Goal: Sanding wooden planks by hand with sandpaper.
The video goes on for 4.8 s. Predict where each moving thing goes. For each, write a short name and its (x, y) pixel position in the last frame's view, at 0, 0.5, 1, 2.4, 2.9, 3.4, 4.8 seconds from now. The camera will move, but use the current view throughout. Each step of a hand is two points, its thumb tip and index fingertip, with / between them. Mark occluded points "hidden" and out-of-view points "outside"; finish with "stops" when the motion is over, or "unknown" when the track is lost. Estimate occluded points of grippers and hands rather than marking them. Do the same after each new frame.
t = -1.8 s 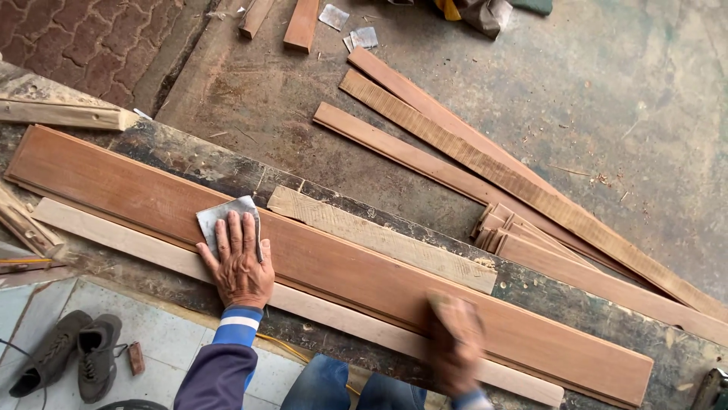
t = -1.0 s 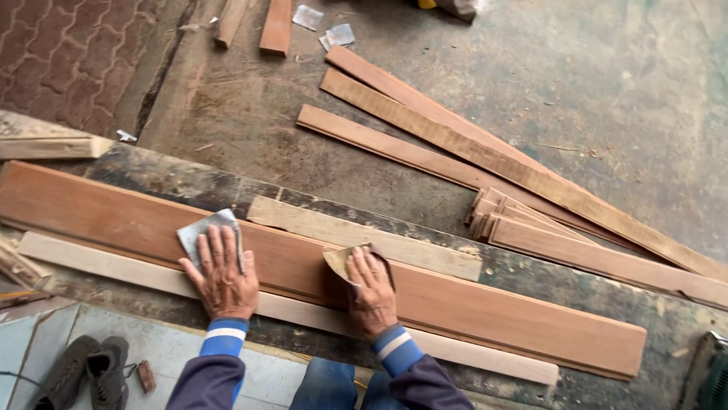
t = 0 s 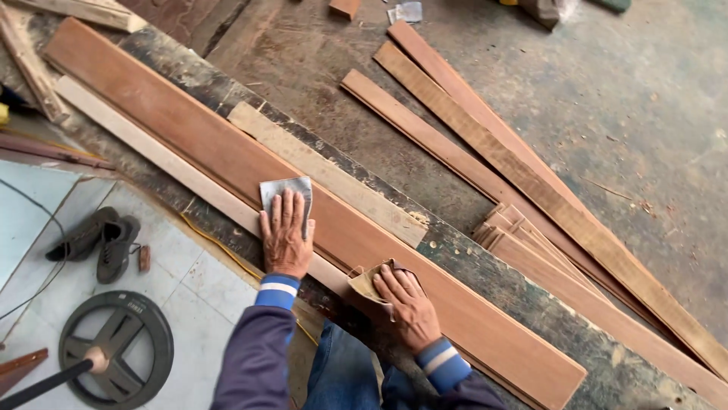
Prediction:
grey sandpaper sheet: (287, 203) (289, 205) (291, 206) (528, 368) (380, 237) (250, 191) (84, 49)
folded brown sandpaper: (381, 287) (354, 277) (374, 243) hidden hidden (329, 225) (201, 154)
left hand: (312, 221)/(298, 192) (315, 222)/(300, 195) (317, 222)/(301, 194) (500, 383)/(536, 367) (400, 265)/(397, 238) (244, 216)/(243, 184) (99, 76)/(82, 40)
right hand: (402, 307)/(385, 275) (360, 292)/(350, 264) (385, 261)/(368, 230) unknown

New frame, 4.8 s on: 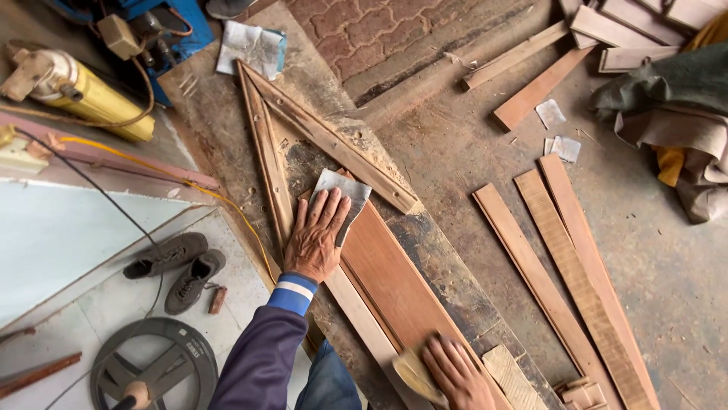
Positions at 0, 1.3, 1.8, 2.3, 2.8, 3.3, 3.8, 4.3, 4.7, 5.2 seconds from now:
grey sandpaper sheet: (341, 203) (331, 200) (329, 200) (329, 201) (329, 198) (327, 198) (329, 198) (326, 196) (329, 195) (314, 206)
folded brown sandpaper: (430, 369) (381, 291) (438, 341) outside (429, 345) (355, 298) (366, 308) (387, 328) (417, 366) (400, 340)
left hand: (343, 232)/(347, 198) (308, 229)/(333, 193) (309, 227)/(331, 193) (319, 225)/(333, 194) (323, 225)/(334, 193) (321, 225)/(332, 192) (322, 227)/(334, 193) (322, 222)/(331, 189) (323, 219)/(328, 188) (313, 228)/(311, 198)
right hand: (433, 372)/(423, 343) (395, 317)/(384, 281) (423, 342)/(433, 320) outside/(485, 379) (429, 371)/(438, 338) (366, 329)/(372, 298) (364, 338)/(378, 308) (378, 361)/(388, 326) (411, 377)/(412, 352) (415, 358)/(399, 321)

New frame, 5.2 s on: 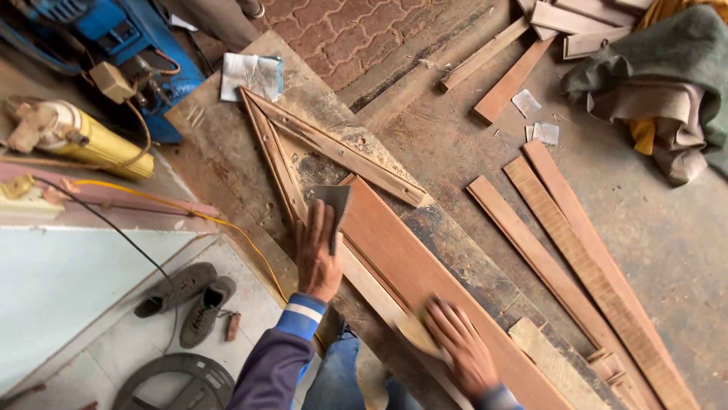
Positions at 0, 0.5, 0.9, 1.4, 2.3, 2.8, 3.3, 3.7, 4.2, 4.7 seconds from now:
grey sandpaper sheet: (331, 213) (351, 216) (352, 213) (352, 211) (351, 218) (343, 217) stops
folded brown sandpaper: (430, 329) (389, 285) (417, 321) (436, 339) (450, 336) (424, 290) (422, 281) outside outside outside
left hand: (332, 234)/(328, 205) (354, 251)/(349, 213) (350, 245)/(349, 208) (342, 246)/(351, 209) (347, 244)/(351, 212) stops
right hand: (447, 345)/(426, 311) (412, 308)/(393, 279) (432, 329)/(412, 303) (451, 349)/(431, 320) (460, 348)/(452, 319) (434, 323)/(438, 288) (423, 323)/(437, 285) outside outside (528, 406)/(546, 383)

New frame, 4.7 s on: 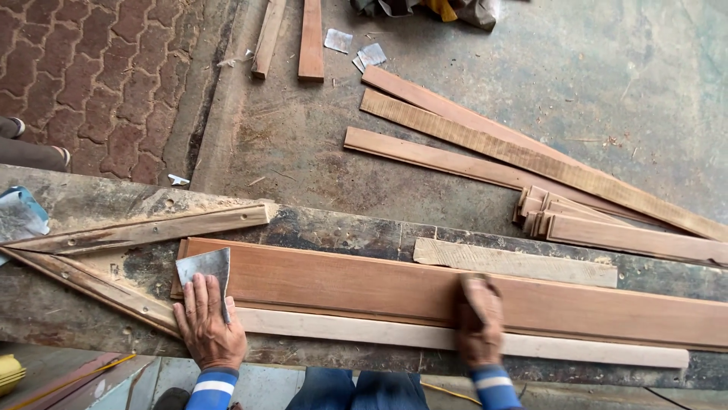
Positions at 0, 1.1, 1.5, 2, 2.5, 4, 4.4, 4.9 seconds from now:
folded brown sandpaper: (479, 300) (479, 309) (400, 296) (369, 291) (330, 291) (497, 316) (390, 279) (349, 280)
right hand: (466, 305)/(465, 279) (454, 319)/(456, 293) (396, 314)/(386, 288) (371, 308)/(360, 286) (338, 308)/(323, 282) (462, 300)/(477, 286) (391, 294)/(376, 266) (351, 298)/(342, 270)

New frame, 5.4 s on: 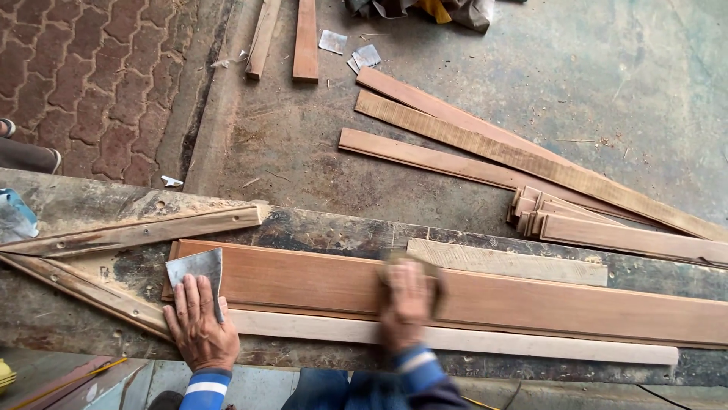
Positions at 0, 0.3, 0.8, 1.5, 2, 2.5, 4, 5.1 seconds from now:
folded brown sandpaper: (411, 287) (513, 298) (428, 316) (535, 330) (496, 317) (457, 313) (354, 292) (358, 290)
right hand: (403, 296)/(401, 270) (489, 303)/(490, 282) (424, 331)/(415, 306) (502, 321)/(514, 306) (474, 323)/(479, 303) (446, 324)/(442, 301) (354, 314)/(333, 300) (354, 312)/(333, 299)

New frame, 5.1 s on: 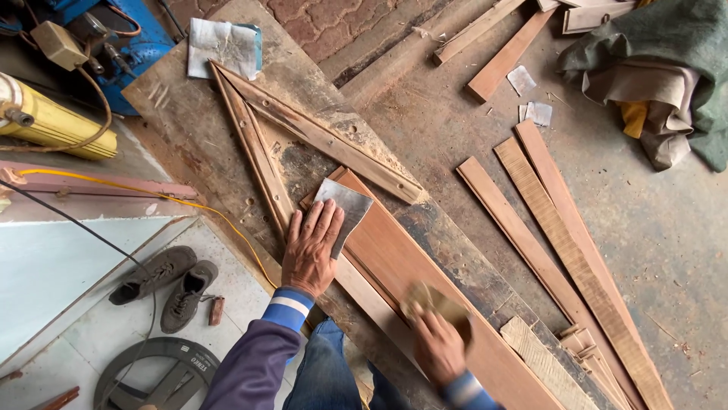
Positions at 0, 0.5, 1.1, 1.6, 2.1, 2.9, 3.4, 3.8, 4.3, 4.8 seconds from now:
grey sandpaper sheet: (341, 212) (342, 211) (340, 211) (336, 210) (333, 204) (390, 262) (394, 278) (378, 270) stops
folded brown sandpaper: (438, 317) (471, 354) (476, 367) (493, 395) (452, 349) outside outside (506, 375) (481, 347) (469, 334)
left hand: (330, 245)/(340, 207) (333, 240)/(343, 207) (335, 240)/(343, 206) (339, 240)/(342, 205) (338, 239)/(338, 208) (402, 298)/(413, 270) (405, 308)/(413, 283) (393, 292)/(385, 263) stops
right hand: (419, 330)/(413, 306) (451, 364)/(445, 341) (450, 372)/(448, 348) (462, 393)/(470, 372) (437, 353)/(447, 329) outside outside (494, 409)/(485, 381) (474, 380)/(458, 356) (462, 370)/(446, 342)

